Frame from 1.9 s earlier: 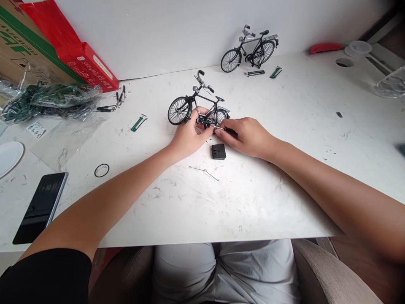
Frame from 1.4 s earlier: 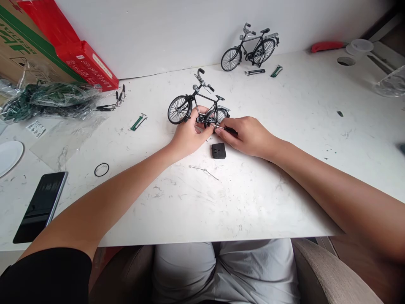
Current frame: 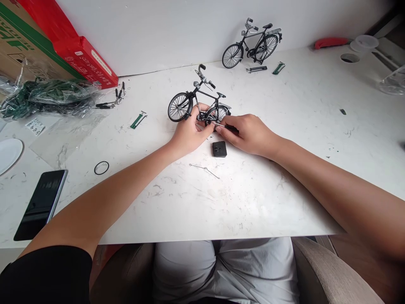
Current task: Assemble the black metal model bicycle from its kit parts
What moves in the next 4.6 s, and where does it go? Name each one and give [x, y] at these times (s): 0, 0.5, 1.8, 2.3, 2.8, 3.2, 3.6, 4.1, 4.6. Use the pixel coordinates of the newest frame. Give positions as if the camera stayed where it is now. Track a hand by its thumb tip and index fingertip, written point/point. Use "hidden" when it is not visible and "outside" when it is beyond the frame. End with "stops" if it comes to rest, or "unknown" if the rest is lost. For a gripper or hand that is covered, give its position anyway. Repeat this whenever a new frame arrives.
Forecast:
small black-handled screwdriver: [227, 127] [226, 127] [226, 127] [226, 127] [227, 127] [227, 125] [228, 126] [229, 122] [228, 117]
left hand: [214, 125]/[212, 109] [214, 125]/[212, 110] [213, 125]/[211, 111] [213, 125]/[211, 111] [213, 125]/[211, 111] [214, 124]/[212, 110] [216, 123]/[210, 108] [214, 122]/[206, 107] [212, 116]/[203, 102]
right hand: [219, 129]/[224, 135] [219, 129]/[224, 135] [218, 130]/[223, 135] [218, 130]/[223, 135] [218, 130]/[223, 135] [217, 126]/[227, 135] [217, 126]/[226, 135] [218, 123]/[229, 134] [224, 116]/[227, 129]

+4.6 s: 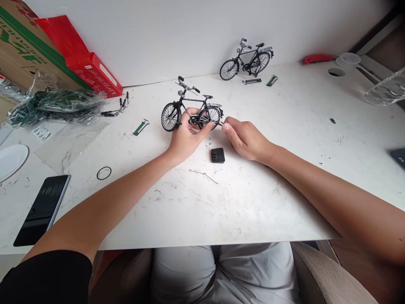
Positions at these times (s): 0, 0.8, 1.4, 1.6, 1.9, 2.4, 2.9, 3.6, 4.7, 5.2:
small black-handled screwdriver: [225, 126] [235, 118] [235, 119] [235, 119] [236, 118] [239, 126] [240, 121] [240, 120] [234, 124] [242, 116]
left hand: [210, 124]/[202, 111] [210, 125]/[204, 112] [212, 128]/[206, 115] [213, 128]/[207, 116] [212, 127]/[206, 117] [212, 128]/[205, 118] [213, 129]/[207, 117] stops
right hand: [222, 126]/[225, 137] [233, 117]/[221, 115] [236, 118]/[223, 120] [233, 120]/[223, 120] [230, 121]/[223, 119] [235, 120]/[231, 124] [235, 120]/[236, 109] [235, 120]/[235, 113] [226, 127]/[224, 126] [230, 119]/[229, 114]

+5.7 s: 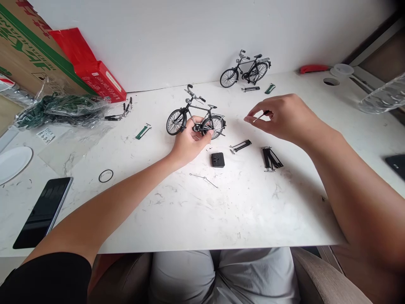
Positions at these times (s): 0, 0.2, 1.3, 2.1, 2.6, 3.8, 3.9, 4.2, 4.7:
small black-handled screwdriver: [262, 116] [260, 116] [239, 137] [244, 126] [237, 121] [234, 130] stops
right hand: [249, 119]/[249, 120] [247, 120]/[246, 121] [223, 137]/[224, 135] [234, 130]/[228, 113] [231, 124]/[222, 120] [224, 130]/[220, 129] stops

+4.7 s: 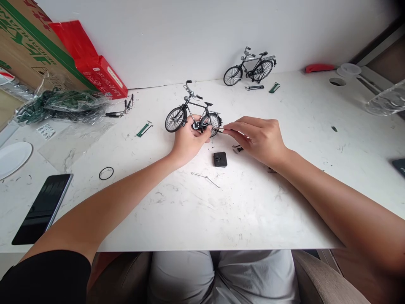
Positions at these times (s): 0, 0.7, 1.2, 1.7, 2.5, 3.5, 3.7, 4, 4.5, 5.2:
black model bicycle: [195, 117] [196, 118] [196, 117] [196, 118] [195, 117] [194, 115] [193, 112] [198, 113] [204, 117] [203, 114]
small black-handled screwdriver: [237, 132] [231, 137] [225, 134] [222, 132] [221, 132] [228, 131] [239, 113] [251, 110] [255, 117] [247, 122]
left hand: [212, 127]/[203, 122] [211, 129]/[205, 123] [212, 129]/[205, 123] [212, 129]/[205, 122] [211, 130]/[205, 122] [212, 126]/[205, 118] [210, 123]/[203, 117] [216, 126]/[207, 115] [216, 125]/[209, 108] [215, 122]/[213, 114]
right hand: [227, 130]/[223, 130] [223, 135]/[229, 144] [222, 134]/[226, 139] [220, 129]/[222, 146] [219, 128]/[220, 147] [222, 120]/[227, 143] [235, 109]/[237, 129] [225, 124]/[235, 119] [229, 123]/[237, 125] [223, 130]/[235, 132]

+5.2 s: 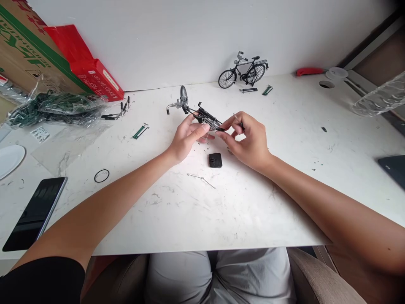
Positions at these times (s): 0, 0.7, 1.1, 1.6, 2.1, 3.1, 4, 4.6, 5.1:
black model bicycle: [198, 116] [201, 107] [201, 110] [206, 115] [206, 115] [205, 112] [213, 113] [209, 123] [208, 124]
small black-handled screwdriver: [240, 123] [251, 111] [243, 116] [234, 126] [239, 126] [241, 117] [238, 138] [224, 157] [220, 162]
left hand: [209, 124]/[208, 116] [212, 123]/[206, 118] [210, 121]/[207, 121] [215, 127]/[211, 126] [215, 128]/[212, 126] [215, 127]/[210, 123] [212, 122]/[218, 126] [214, 126]/[213, 125] [214, 129]/[213, 127]
right hand: [217, 131]/[230, 133] [222, 117]/[232, 121] [221, 126]/[231, 125] [219, 135]/[229, 136] [221, 133]/[232, 135] [216, 134]/[227, 126] [226, 130]/[235, 140] [214, 142]/[222, 150] [210, 145]/[222, 153]

